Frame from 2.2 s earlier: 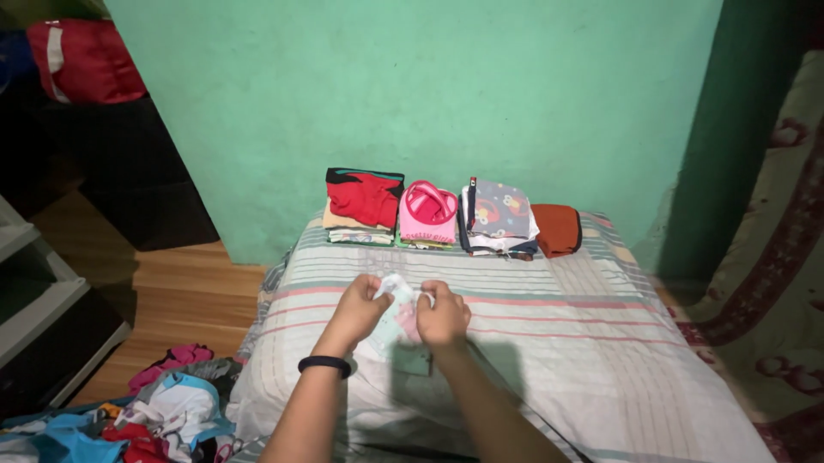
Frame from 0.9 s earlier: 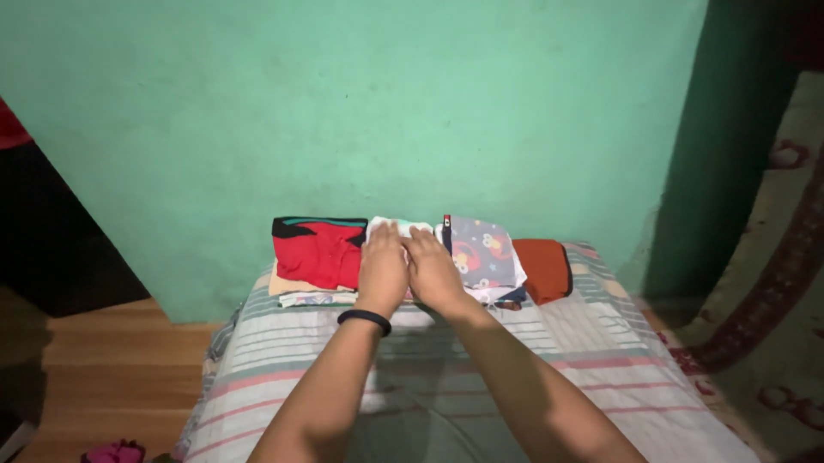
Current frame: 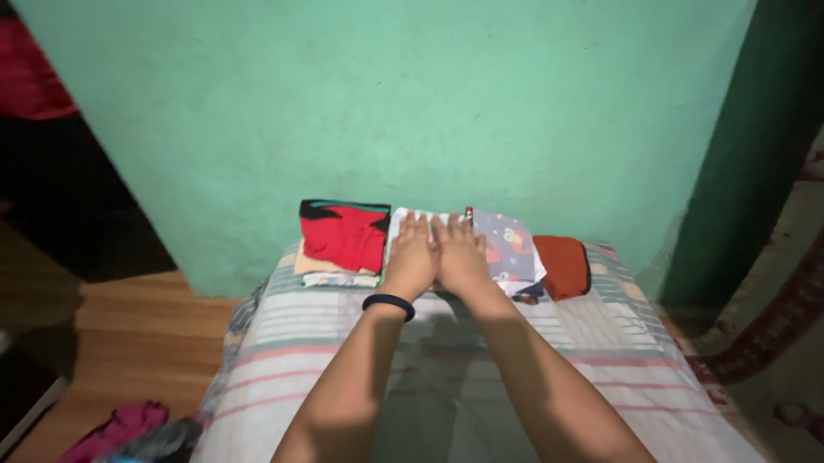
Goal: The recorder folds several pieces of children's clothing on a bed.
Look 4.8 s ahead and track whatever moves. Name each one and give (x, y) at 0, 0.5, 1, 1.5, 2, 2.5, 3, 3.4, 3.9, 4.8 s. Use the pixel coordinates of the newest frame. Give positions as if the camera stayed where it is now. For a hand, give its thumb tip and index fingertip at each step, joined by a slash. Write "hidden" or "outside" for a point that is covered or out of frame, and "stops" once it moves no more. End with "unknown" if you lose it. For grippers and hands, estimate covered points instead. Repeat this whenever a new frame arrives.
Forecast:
teal cartoon-print tank top: hidden outside outside outside outside outside (397, 417) (477, 416) (457, 426) (456, 394)
left hand: (433, 246)/(421, 218) (301, 321)/(287, 288) outside outside outside outside (297, 393)/(297, 392) (467, 415)/(456, 417) (448, 353)/(455, 358) (364, 352)/(368, 362)
right hand: (430, 243)/(436, 216) (310, 315)/(311, 275) outside outside outside (153, 393)/(102, 406) (520, 301)/(505, 303) (532, 335)/(513, 340) (475, 362)/(472, 369) (556, 382)/(559, 406)

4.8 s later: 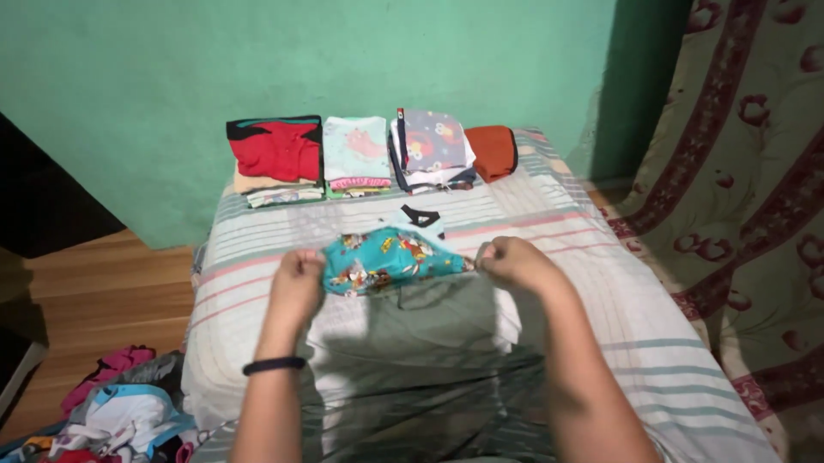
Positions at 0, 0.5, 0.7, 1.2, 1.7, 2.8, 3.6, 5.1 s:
teal cartoon-print tank top: (393, 260) (380, 266) (404, 252) (381, 215) (373, 144) (430, 178) (427, 245) (392, 276)
left hand: (314, 252)/(321, 261) (418, 295)/(415, 281) (418, 310)/(417, 306) (306, 214)/(284, 208) (266, 119)/(252, 111) (357, 226)/(344, 181) (454, 284)/(450, 283) (362, 262)/(367, 254)
right hand: (481, 244)/(487, 265) (396, 229)/(404, 209) (423, 192)/(420, 199) (492, 168)/(477, 170) (526, 110)/(537, 76) (521, 106)/(525, 100) (481, 292)/(487, 290) (394, 255)/(388, 240)

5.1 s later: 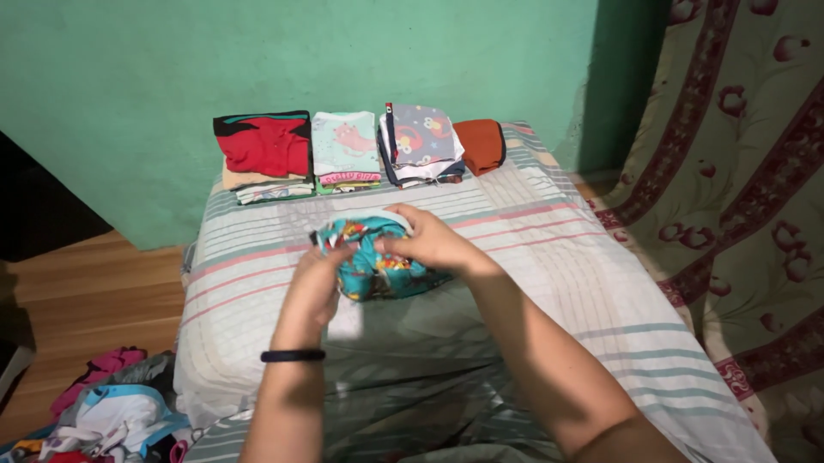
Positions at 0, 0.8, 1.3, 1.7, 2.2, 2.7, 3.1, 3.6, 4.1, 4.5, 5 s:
teal cartoon-print tank top: (380, 257) (375, 257) (393, 248) (344, 238) (373, 224) (376, 249) (381, 247) (381, 251) (376, 258) (391, 256) (389, 258)
left hand: (351, 248)/(355, 240) (328, 231)/(352, 219) (313, 217)/(344, 211) (267, 162)/(297, 159) (306, 231)/(288, 219) (367, 248)/(365, 224) (373, 255)/(367, 234) (371, 256)/(365, 237) (406, 258)/(414, 233) (374, 286)/(360, 247) (365, 284)/(347, 264)
right hand: (382, 240)/(375, 225) (400, 218)/(379, 226) (406, 242)/(394, 213) (388, 273)/(398, 278) (421, 204)/(442, 177) (378, 255)/(392, 215) (381, 251)/(392, 243) (384, 256)/(396, 246) (471, 190)/(453, 208) (424, 211)/(427, 233) (414, 255)/(414, 251)

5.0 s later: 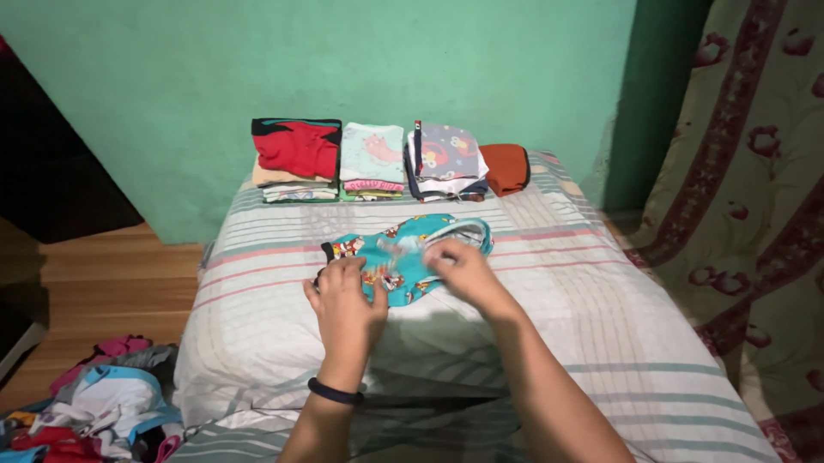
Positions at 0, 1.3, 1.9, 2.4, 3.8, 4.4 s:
teal cartoon-print tank top: (403, 260) (421, 259) (420, 225) (440, 186) (394, 246) (390, 263)
left hand: (378, 283)/(362, 261) (375, 276)/(365, 277) (346, 192)/(343, 190) (349, 130)/(344, 131) (359, 245)/(355, 194) (322, 307)/(294, 301)
right hand: (428, 260)/(428, 256) (504, 225)/(497, 227) (535, 170)/(534, 173) (574, 68)/(580, 65) (454, 217)/(447, 195) (485, 283)/(488, 289)

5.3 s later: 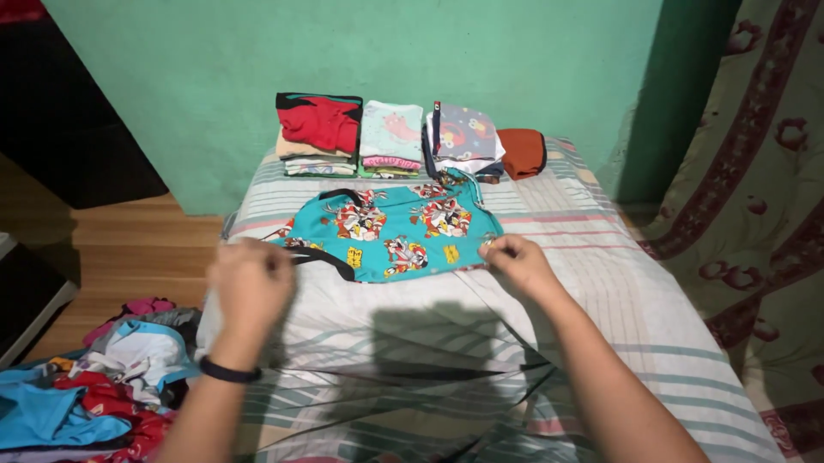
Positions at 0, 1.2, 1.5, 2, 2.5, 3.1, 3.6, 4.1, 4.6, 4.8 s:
teal cartoon-print tank top: (386, 233) (398, 230) (406, 209) (414, 158) (424, 126) (421, 248) (421, 222) (415, 223) stops
left hand: (281, 254)/(279, 259) (356, 278)/(354, 266) (335, 219)/(329, 209) (307, 128)/(295, 108) (324, 89)/(316, 76) (348, 325)/(348, 310) (363, 214)/(352, 206) (370, 231)/(350, 222) (320, 225)/(308, 226) (309, 218)/(300, 214)
right hand: (481, 254)/(488, 263) (520, 277)/(518, 262) (527, 204)/(530, 208) (572, 86)/(572, 73) (544, 74)/(542, 63) (545, 321)/(540, 308) (513, 204)/(519, 200) (497, 224)/(503, 212) (376, 260)/(376, 239) (372, 261)/(372, 240)

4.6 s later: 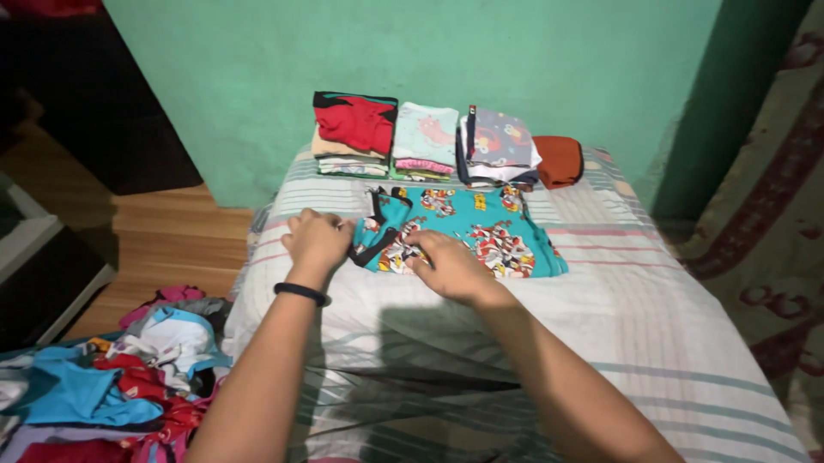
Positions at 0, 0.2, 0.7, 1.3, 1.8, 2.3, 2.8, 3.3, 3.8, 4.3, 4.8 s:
teal cartoon-print tank top: (451, 231) (443, 229) (426, 230) (423, 230) (423, 225) (421, 228) (414, 225) (413, 224) (422, 221) stops
left hand: (351, 224)/(339, 223) (339, 216)/(331, 211) (280, 243)/(268, 235) (277, 269)/(282, 251) (286, 229)/(271, 231) (317, 187)/(311, 197) (303, 189)/(289, 179) (314, 188)/(304, 181) (306, 177)/(300, 169) (425, 205)/(409, 182) (423, 204)/(407, 181)
right hand: (408, 262)/(408, 241) (404, 263)/(404, 241) (404, 266)/(400, 241) (404, 266)/(400, 240) (404, 264)/(398, 241) (470, 216)/(476, 202) (468, 216)/(475, 200) (469, 218)/(476, 200) (470, 218)/(476, 200) (496, 199)/(507, 186) (506, 188)/(510, 184)

